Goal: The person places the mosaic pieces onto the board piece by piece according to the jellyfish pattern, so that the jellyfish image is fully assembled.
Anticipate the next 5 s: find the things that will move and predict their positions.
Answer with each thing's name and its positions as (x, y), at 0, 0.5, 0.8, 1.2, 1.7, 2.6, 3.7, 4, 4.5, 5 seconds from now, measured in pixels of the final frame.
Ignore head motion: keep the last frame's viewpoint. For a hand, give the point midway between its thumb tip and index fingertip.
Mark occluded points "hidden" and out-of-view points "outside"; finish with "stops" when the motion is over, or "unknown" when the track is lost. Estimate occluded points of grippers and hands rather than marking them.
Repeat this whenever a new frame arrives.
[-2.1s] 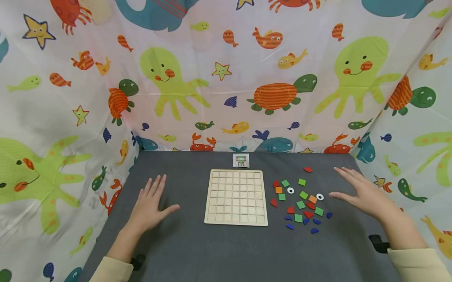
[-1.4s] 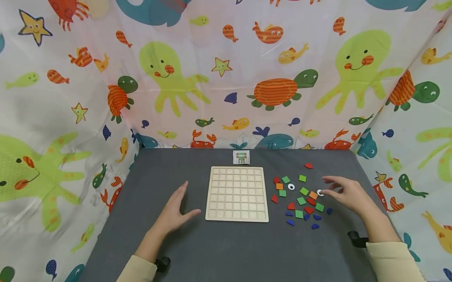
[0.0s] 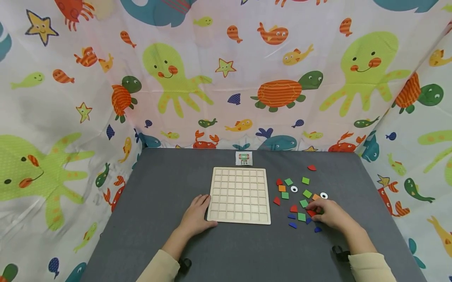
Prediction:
red quarter-circle tile: (311, 213) (310, 213) (310, 212) (310, 209) (310, 200) (299, 187) (278, 179) (274, 178) (267, 176) (259, 176)
right hand: (309, 213) (308, 213) (308, 212) (308, 209) (308, 200) (298, 189) (277, 181) (273, 179) (265, 178) (258, 178)

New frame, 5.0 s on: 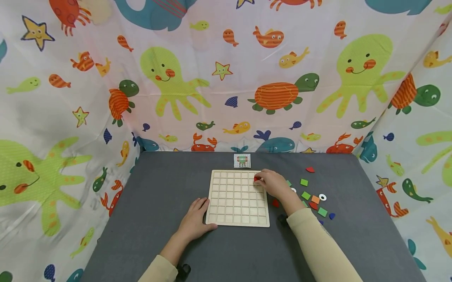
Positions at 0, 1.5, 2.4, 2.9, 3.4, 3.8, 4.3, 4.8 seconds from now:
light green square tile: (304, 183) (304, 183) (304, 183) (304, 183) (304, 183) (304, 182) (303, 183) (297, 177)
right hand: (256, 180) (251, 181) (265, 176) (283, 177) (299, 180) (303, 182) (303, 183) (297, 178)

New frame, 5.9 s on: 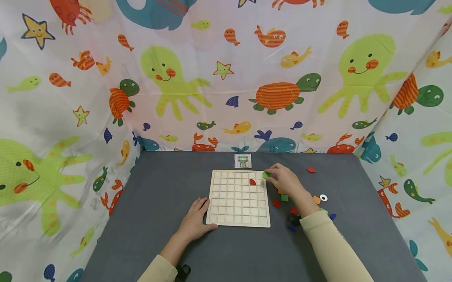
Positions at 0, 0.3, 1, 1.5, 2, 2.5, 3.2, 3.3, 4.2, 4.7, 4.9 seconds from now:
light green square tile: (266, 175) (256, 177) (247, 180) stops
right hand: (266, 176) (257, 176) (247, 179) (245, 181) (247, 177) (262, 179) (287, 185) (290, 186) (306, 195) (305, 195) (303, 190)

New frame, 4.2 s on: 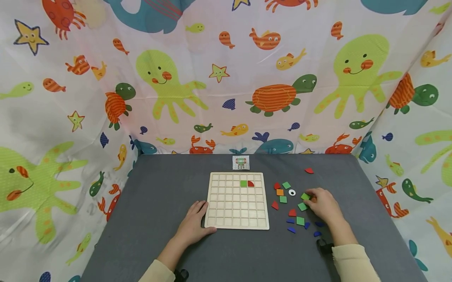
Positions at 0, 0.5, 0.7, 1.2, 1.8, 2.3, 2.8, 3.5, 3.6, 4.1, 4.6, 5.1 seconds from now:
light green square tile: (305, 197) (303, 196) (300, 192) (285, 182) (265, 179) (251, 178) (240, 181) (236, 183) stops
right hand: (305, 196) (304, 196) (301, 192) (286, 183) (266, 179) (252, 179) (241, 182) (236, 184) (236, 183) (236, 179) (249, 176) (272, 176)

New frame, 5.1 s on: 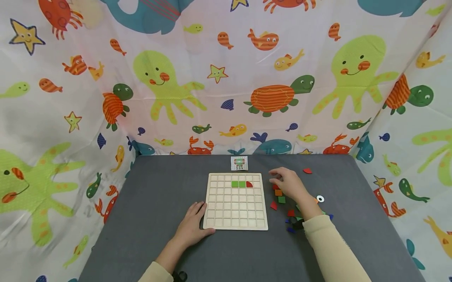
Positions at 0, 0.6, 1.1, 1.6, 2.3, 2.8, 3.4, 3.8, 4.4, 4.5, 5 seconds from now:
green square tile: (285, 186) (285, 186) (285, 185) (281, 180) (262, 176) (248, 177) (233, 180) (229, 183) stops
right hand: (270, 176) (287, 182) (286, 185) (282, 179) (263, 175) (248, 177) (234, 179) (230, 182) (228, 184) (228, 183) (237, 176)

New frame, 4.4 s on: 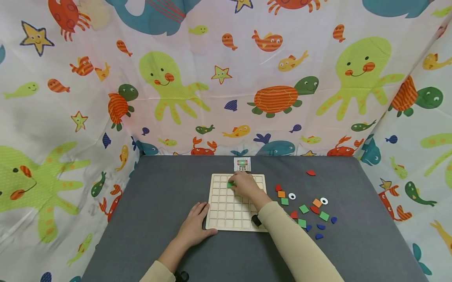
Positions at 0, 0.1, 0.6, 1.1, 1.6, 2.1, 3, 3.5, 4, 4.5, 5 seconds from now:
red quarter-circle tile: (311, 173) (311, 173) (311, 173) (311, 173) (310, 172) (309, 171) (293, 172) (276, 174) (260, 180) (245, 180) (230, 181)
right hand: (231, 185) (231, 184) (240, 177) (266, 170) (289, 170) (307, 171) (292, 170) (277, 170) (262, 175) (247, 177) (234, 178)

